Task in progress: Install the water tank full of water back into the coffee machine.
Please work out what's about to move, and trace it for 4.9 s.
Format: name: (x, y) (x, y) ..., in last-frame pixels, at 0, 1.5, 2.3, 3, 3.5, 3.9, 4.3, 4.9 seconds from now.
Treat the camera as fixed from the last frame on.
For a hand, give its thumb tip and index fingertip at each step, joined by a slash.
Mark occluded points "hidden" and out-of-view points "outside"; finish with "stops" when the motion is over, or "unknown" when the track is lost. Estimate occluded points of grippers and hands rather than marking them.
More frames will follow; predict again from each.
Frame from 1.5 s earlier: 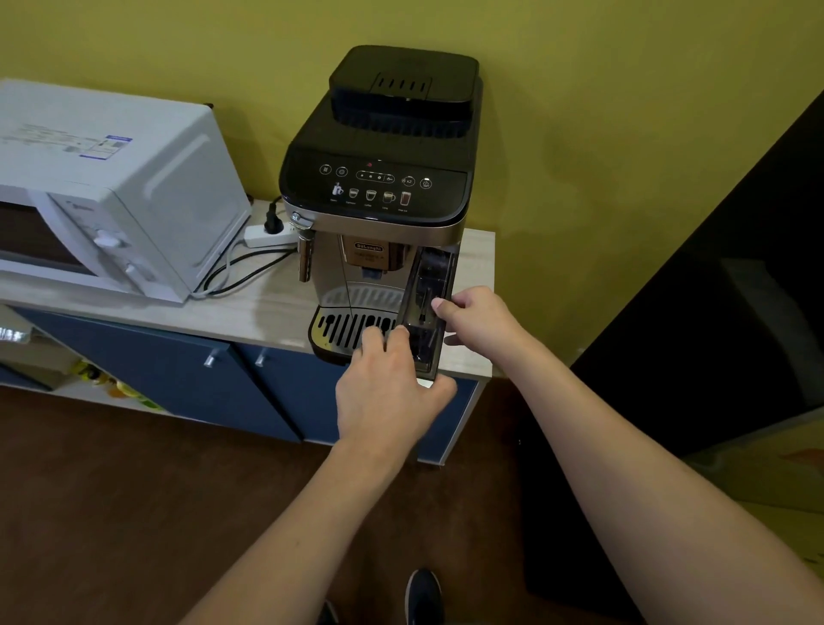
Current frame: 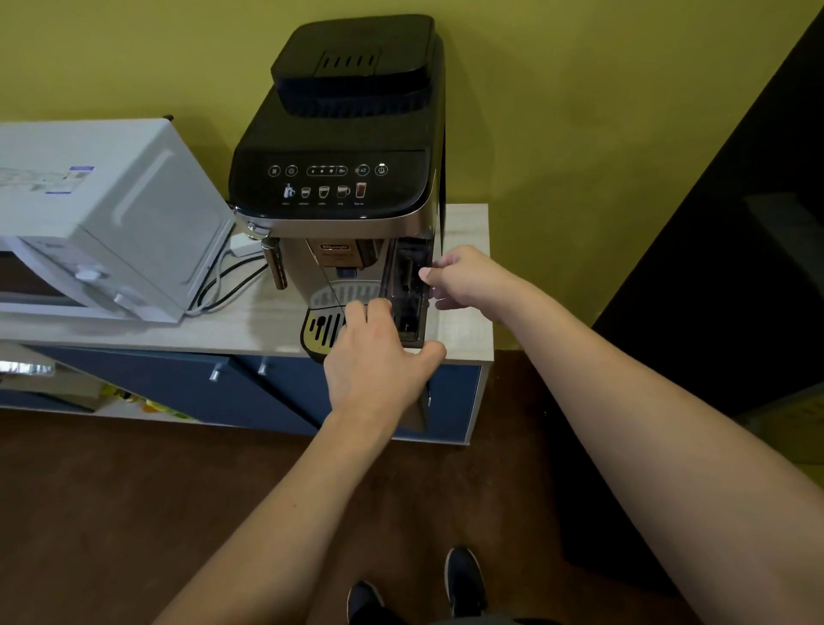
water tank with silver front panel: (411, 313) (415, 292) (405, 314) (407, 295) (411, 283) (414, 272) stops
left hand: (430, 333)/(387, 302) (432, 288)/(392, 261) (386, 333)/(391, 313) (390, 301)/(383, 275) (400, 340)/(385, 271) (390, 318)/(393, 247) (396, 319)/(394, 245) (398, 320)/(395, 244)
right hand: (424, 269)/(427, 278) (430, 243)/(433, 238) (405, 341)/(420, 276) (412, 298)/(428, 242) (412, 285)/(433, 234) (420, 252)/(439, 192) (421, 243)/(441, 195) (425, 244)/(442, 204)

